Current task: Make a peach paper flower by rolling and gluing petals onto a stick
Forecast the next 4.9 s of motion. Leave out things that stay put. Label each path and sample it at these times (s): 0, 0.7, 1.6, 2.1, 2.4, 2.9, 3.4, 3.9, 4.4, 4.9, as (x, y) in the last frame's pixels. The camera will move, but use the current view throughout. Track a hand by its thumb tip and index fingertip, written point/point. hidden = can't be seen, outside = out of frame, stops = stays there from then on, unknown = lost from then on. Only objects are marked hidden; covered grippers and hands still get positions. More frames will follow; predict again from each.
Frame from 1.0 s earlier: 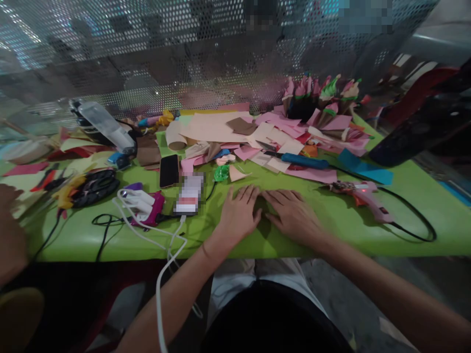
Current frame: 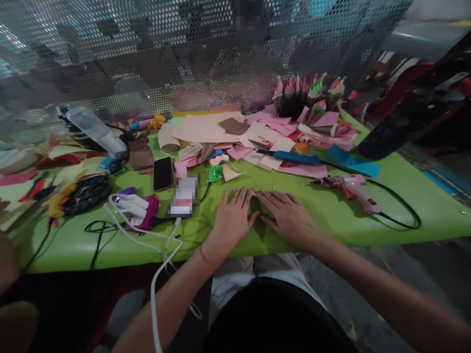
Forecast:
rolled peach paper flower: hidden hidden hidden hidden hidden hidden (248, 185) (253, 191) (224, 182) (223, 179)
left hand: (255, 209)/(251, 190) (257, 211)/(251, 192) (259, 212)/(252, 193) (256, 211)/(251, 192) (255, 210)/(251, 191) (254, 212)/(251, 193) (240, 197)/(241, 178) (243, 192)/(248, 187) (220, 183)/(223, 174) (220, 177)/(221, 175)
right hand: (261, 212)/(255, 194) (262, 214)/(254, 197) (263, 213)/(256, 197) (262, 214)/(253, 198) (261, 212)/(254, 195) (261, 212)/(252, 196) (270, 199)/(262, 187) (272, 200)/(266, 200) (289, 169)/(281, 168) (242, 174)/(237, 178)

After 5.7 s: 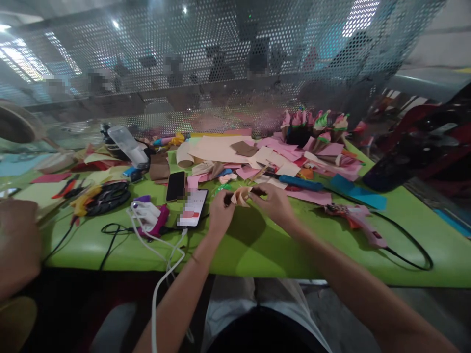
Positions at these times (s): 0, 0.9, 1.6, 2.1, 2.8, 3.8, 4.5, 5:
rolled peach paper flower: (236, 198) (246, 191) (245, 194) (247, 193) stops
peach paper petal: (244, 196) (252, 189) (250, 192) (250, 197) (253, 198) (258, 193) stops
left hand: (234, 200)/(235, 198) (252, 193)/(252, 193) (246, 187)/(245, 186) (246, 185)/(245, 186) (246, 184)/(244, 186) (248, 185)/(244, 186) stops
right hand: (250, 194)/(249, 196) (255, 189)/(252, 180) (254, 191)/(253, 192) (254, 192)/(256, 194) (256, 193)/(258, 193) (258, 185)/(262, 190) stops

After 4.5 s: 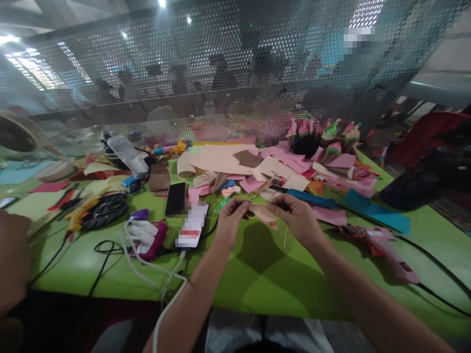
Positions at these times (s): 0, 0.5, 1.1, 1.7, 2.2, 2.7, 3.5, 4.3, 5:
pink hot glue gun: (383, 245) (383, 245) (383, 245) (380, 241) (389, 231) (312, 195) (296, 208) (291, 210) (286, 213)
rolled peach paper flower: (255, 209) (256, 210) (241, 201) (252, 205) (253, 209) (257, 212) stops
peach paper petal: (265, 214) (266, 214) (265, 231) (263, 240) stops
left hand: (250, 203)/(248, 206) (252, 203)/(250, 207) (233, 199)/(229, 198) (245, 203)/(238, 197) (246, 203)/(244, 202) (248, 206)/(247, 205) (251, 211)/(250, 211) (249, 211)/(247, 218) (250, 215)/(248, 221)
right hand: (267, 205)/(271, 209) (267, 205)/(270, 209) (269, 222)/(267, 223) (377, 245)/(379, 234) (384, 249)/(391, 240) (304, 208)/(299, 211) (275, 221)/(278, 215) (279, 222)/(281, 223) (274, 224)/(280, 230)

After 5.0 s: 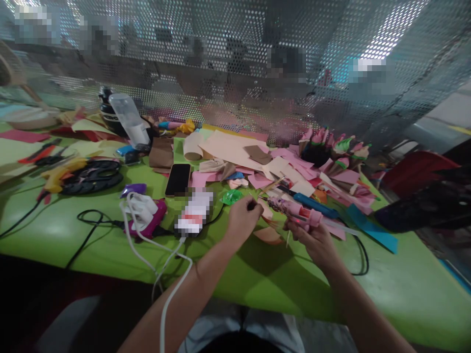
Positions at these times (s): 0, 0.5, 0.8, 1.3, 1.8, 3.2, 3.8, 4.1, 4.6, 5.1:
rolled peach paper flower: (266, 210) (266, 210) (265, 210) (266, 210) (264, 208) (261, 204) (259, 201) stops
left hand: (257, 209)/(256, 214) (257, 209)/(255, 215) (257, 209)/(255, 215) (257, 208)/(255, 215) (256, 205)/(252, 212) (254, 198)/(250, 206) (253, 195)/(250, 203) stops

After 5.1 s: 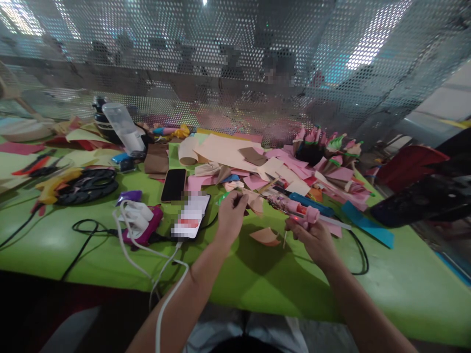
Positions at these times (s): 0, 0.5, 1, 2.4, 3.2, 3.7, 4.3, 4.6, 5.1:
pink hot glue gun: (299, 211) (300, 210) (301, 210) (308, 208) (355, 244) (355, 251) stops
rolled peach paper flower: (255, 202) (253, 201) (253, 201) (252, 198) (255, 198) (257, 199) (261, 202) (263, 204) (267, 208)
peach paper petal: (265, 237) (265, 237) (265, 237) (265, 237) (265, 237) (265, 237) (279, 218) (274, 214) (276, 214)
left hand: (248, 196)/(246, 204) (246, 195)/(246, 203) (248, 194)/(246, 203) (246, 192)/(243, 201) (251, 193)/(247, 199) (251, 194)/(249, 201) (257, 198)/(254, 202) (261, 205)/(259, 205) (262, 207)/(261, 209)
right hand: (284, 220)/(288, 228) (285, 219)/(289, 227) (285, 219)/(288, 227) (291, 217)/(293, 225) (349, 249)/(360, 258) (276, 225)/(269, 219) (283, 219)/(286, 214) (275, 209)/(280, 209) (278, 208)/(280, 211)

